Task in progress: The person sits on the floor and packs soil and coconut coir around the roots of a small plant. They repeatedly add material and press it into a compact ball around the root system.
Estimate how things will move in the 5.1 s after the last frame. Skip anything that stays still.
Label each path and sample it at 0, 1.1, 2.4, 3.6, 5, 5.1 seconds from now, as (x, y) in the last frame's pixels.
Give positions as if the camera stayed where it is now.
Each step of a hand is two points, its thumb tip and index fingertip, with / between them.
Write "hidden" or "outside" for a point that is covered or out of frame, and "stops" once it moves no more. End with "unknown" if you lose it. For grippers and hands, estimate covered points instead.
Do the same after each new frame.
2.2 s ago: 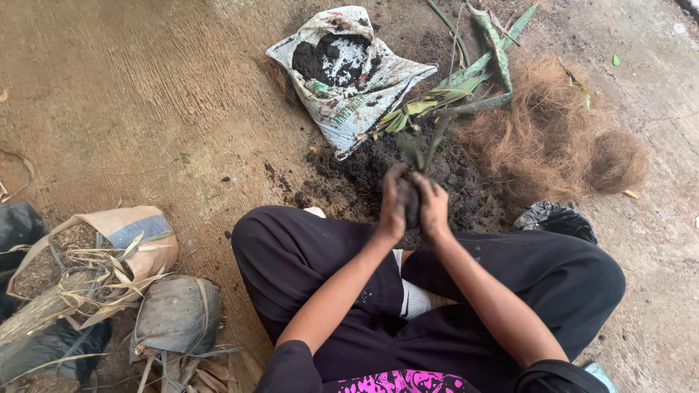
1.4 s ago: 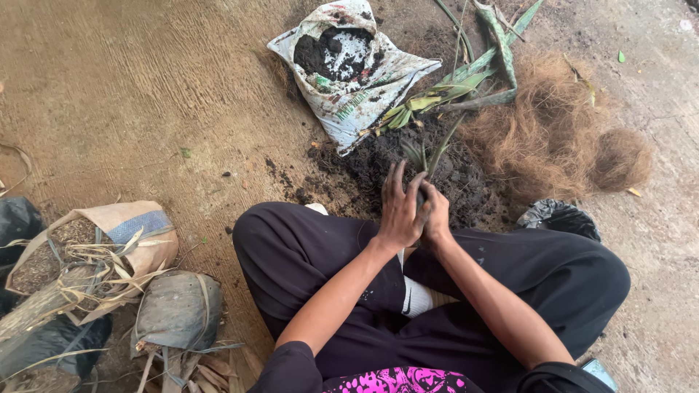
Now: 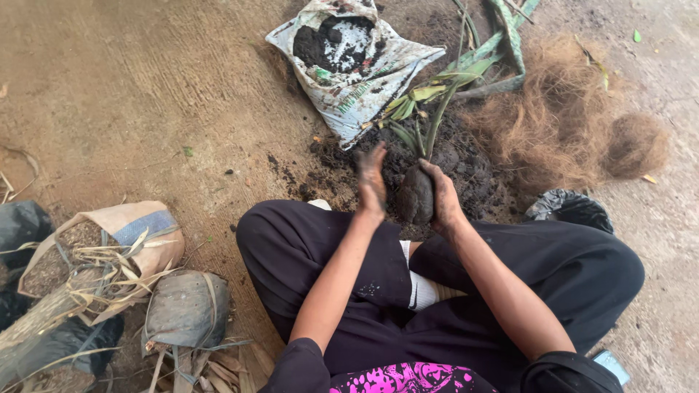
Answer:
small plant with soil root ball: (416, 194) (398, 190) (409, 197) (429, 191) (402, 193) (399, 196)
left hand: (360, 158)/(380, 145) (370, 168)/(404, 170) (398, 171)/(392, 158) (442, 211)/(431, 168) (383, 169)/(408, 172) (382, 170)/(406, 169)
right hand: (428, 165)/(415, 172) (393, 189)/(397, 171) (412, 173)/(401, 173) (436, 173)/(422, 166) (398, 193)/(393, 176) (389, 197)/(384, 182)

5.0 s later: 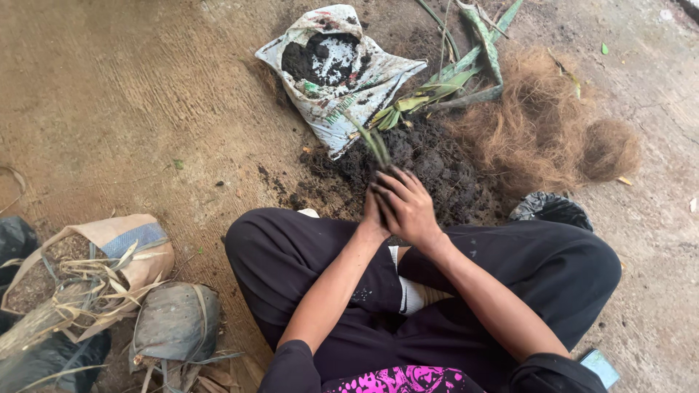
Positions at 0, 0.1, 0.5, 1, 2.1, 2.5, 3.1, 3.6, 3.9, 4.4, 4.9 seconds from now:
small plant with soil root ball: (389, 196) (387, 200) (387, 179) (386, 188) (380, 184) (401, 199) (404, 190) (403, 189) (408, 191) (410, 192) (404, 200)
left hand: (371, 174)/(395, 176) (371, 175)/(394, 173) (350, 166)/(389, 160) (373, 163)/(387, 161) (365, 159)/(383, 158) (390, 169)/(405, 173) (390, 171)/(406, 173) (387, 174)/(405, 174) (393, 178)/(415, 175) (401, 177)/(421, 174) (385, 172)/(402, 173)
right hand: (384, 196)/(378, 179) (376, 199)/(370, 185) (379, 195)/(402, 154) (376, 208)/(394, 164) (399, 184)/(402, 171) (403, 194)/(402, 182) (403, 208)/(417, 178) (396, 214)/(411, 181) (395, 203)/(408, 167) (401, 194)/(411, 163) (423, 183)/(430, 154)

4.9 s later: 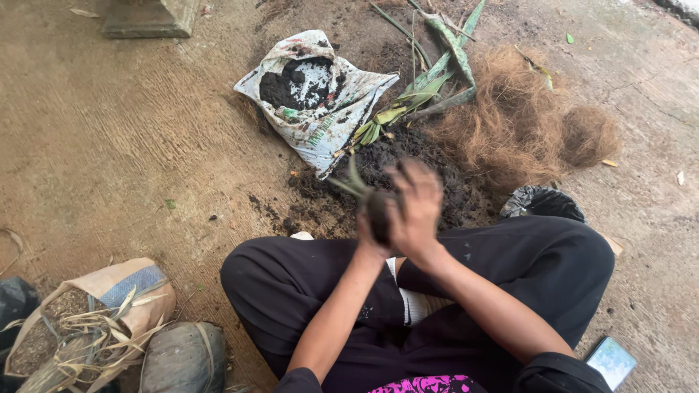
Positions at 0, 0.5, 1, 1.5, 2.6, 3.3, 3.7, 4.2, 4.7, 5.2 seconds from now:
small plant with soil root ball: (380, 215) (390, 210) (399, 208) (390, 219) (382, 238) (373, 235) (386, 235) (399, 255) (403, 261) (424, 245)
left hand: (360, 189)/(377, 188) (359, 191)/(385, 178) (340, 192)/(347, 170) (321, 219)/(317, 171) (361, 239)/(352, 207) (348, 227)/(358, 214) (355, 234)/(348, 207) (362, 248)/(381, 215) (338, 241)/(350, 179) (334, 239)/(343, 179)
right hand: (391, 198)/(395, 169) (406, 167)/(400, 162) (397, 180)/(389, 184) (391, 193)/(383, 195) (385, 201)/(372, 200) (359, 224)/(367, 198) (392, 208)/(384, 204) (411, 245)/(408, 232) (417, 235)/(410, 226) (437, 216)/(423, 213)

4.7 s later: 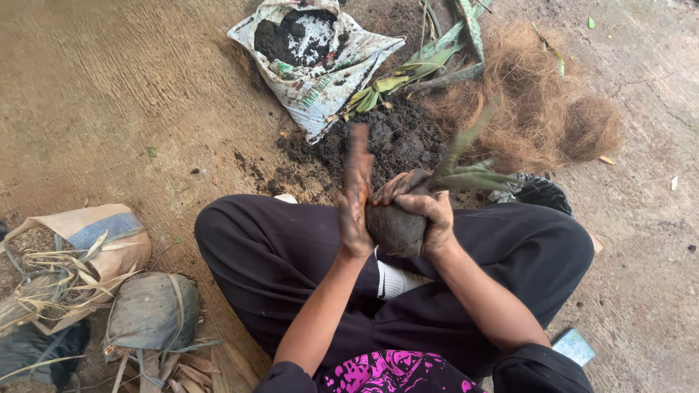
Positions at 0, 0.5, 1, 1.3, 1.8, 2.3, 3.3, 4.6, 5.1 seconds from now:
small plant with soil root ball: (396, 226) (419, 213) (419, 223) (421, 198) (405, 200) (409, 200) (368, 213) (313, 149) (316, 147)
left hand: (332, 197)/(352, 135) (328, 194)/(345, 135) (386, 213)/(387, 144) (370, 211)/(361, 156) (342, 175)/(386, 152) (335, 177)/(371, 155) (353, 189)/(373, 184) (287, 137)/(299, 137) (291, 131)/(298, 132)
right hand: (414, 202)/(408, 193) (437, 184)/(423, 180) (430, 186)/(416, 185) (445, 170)/(432, 166) (403, 187)/(405, 155) (400, 189)/(411, 175) (371, 197)/(386, 159) (370, 125)/(379, 117) (376, 138)/(379, 130)

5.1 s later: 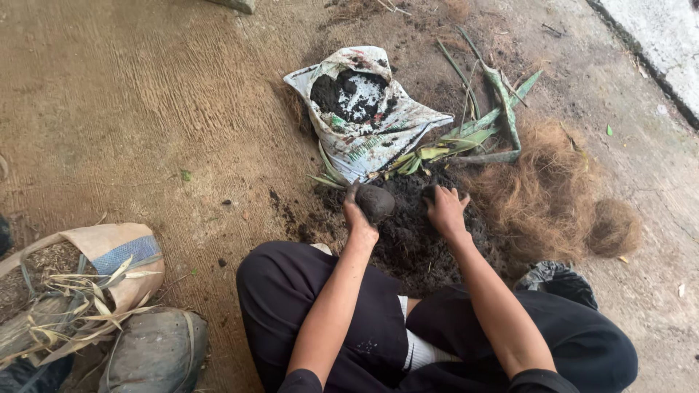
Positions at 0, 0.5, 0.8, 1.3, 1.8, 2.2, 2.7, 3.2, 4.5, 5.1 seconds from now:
small plant with soil root ball: (374, 202) (374, 206) (376, 210) (383, 210) (391, 214) stops
clump of dark wet soil: (433, 193) (472, 180) (475, 184) (498, 193) (487, 225) (460, 211) (454, 213) (453, 210) stops
left hand: (355, 184)/(355, 183) (355, 189)/(356, 189) (358, 190)/(358, 190) (364, 193)/(370, 192) (375, 194)/(378, 194) (377, 197)/(377, 195) (380, 197)/(383, 196) (378, 198)/(382, 196) (377, 196)/(382, 194) (377, 196)/(379, 190)
right hand: (427, 199)/(431, 192) (466, 175)/(466, 170) (479, 173)/(470, 171) (522, 182)/(497, 179) (510, 199)/(498, 218) (464, 200)/(461, 201) (456, 202)/(449, 204) (456, 199)/(451, 198) (493, 197)/(477, 207) (462, 190)/(454, 195)

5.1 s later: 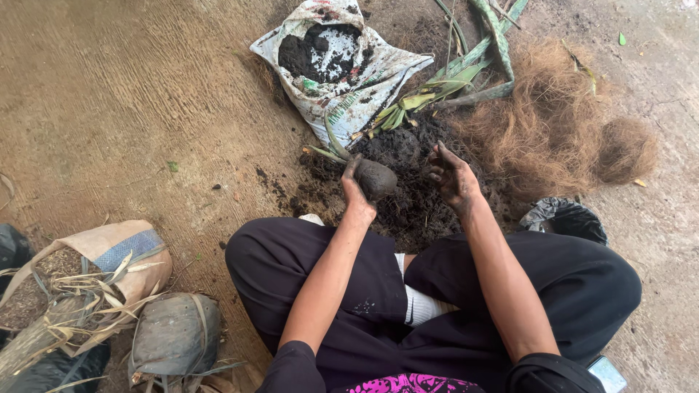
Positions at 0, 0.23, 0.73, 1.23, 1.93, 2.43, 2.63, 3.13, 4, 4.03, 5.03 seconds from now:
small plant with soil root ball: (375, 179) (377, 176) (378, 175) (386, 168) (393, 175) (389, 179) (388, 178) (387, 186) (389, 186) (391, 186) (398, 193)
clump of dark wet soil: (437, 164) (435, 166) (435, 163) (432, 163) (434, 165) (471, 145) (494, 142) hidden hidden hidden hidden
left hand: (355, 162)/(359, 156) (357, 157)/(366, 155) (356, 155)/(375, 155) (382, 162)/(381, 154) (385, 163)/(389, 151) (365, 157)/(383, 153) (367, 156)/(383, 153) (378, 162)/(392, 155) (349, 160)/(398, 153) (352, 161)/(398, 153) (390, 167)/(401, 166)
right hand: (444, 143)/(437, 150) (439, 147)/(428, 157) (435, 149)/(424, 151) (433, 154)/(427, 151) (436, 154)/(428, 152) (464, 139)/(458, 133) (501, 132)/(502, 122) (375, 198)/(395, 160) (414, 170)/(423, 150) (416, 169)/(419, 154) (408, 176)/(410, 164)

